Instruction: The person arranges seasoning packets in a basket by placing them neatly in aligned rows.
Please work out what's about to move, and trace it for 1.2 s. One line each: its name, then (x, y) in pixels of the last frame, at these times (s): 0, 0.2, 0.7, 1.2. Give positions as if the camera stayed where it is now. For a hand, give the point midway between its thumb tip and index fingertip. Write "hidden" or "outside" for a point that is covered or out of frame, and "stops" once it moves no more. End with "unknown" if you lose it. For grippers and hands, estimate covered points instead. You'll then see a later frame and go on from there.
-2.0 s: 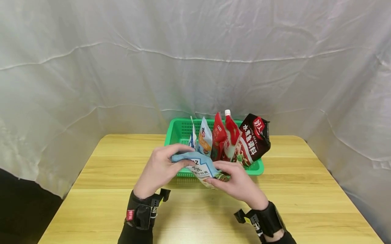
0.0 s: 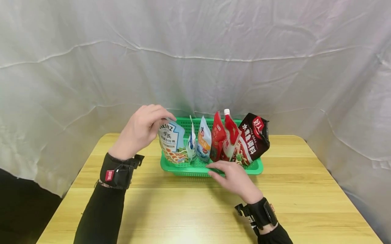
light blue Heinz salad dressing pouch: (173, 142) (172, 137) (178, 134) (179, 137)

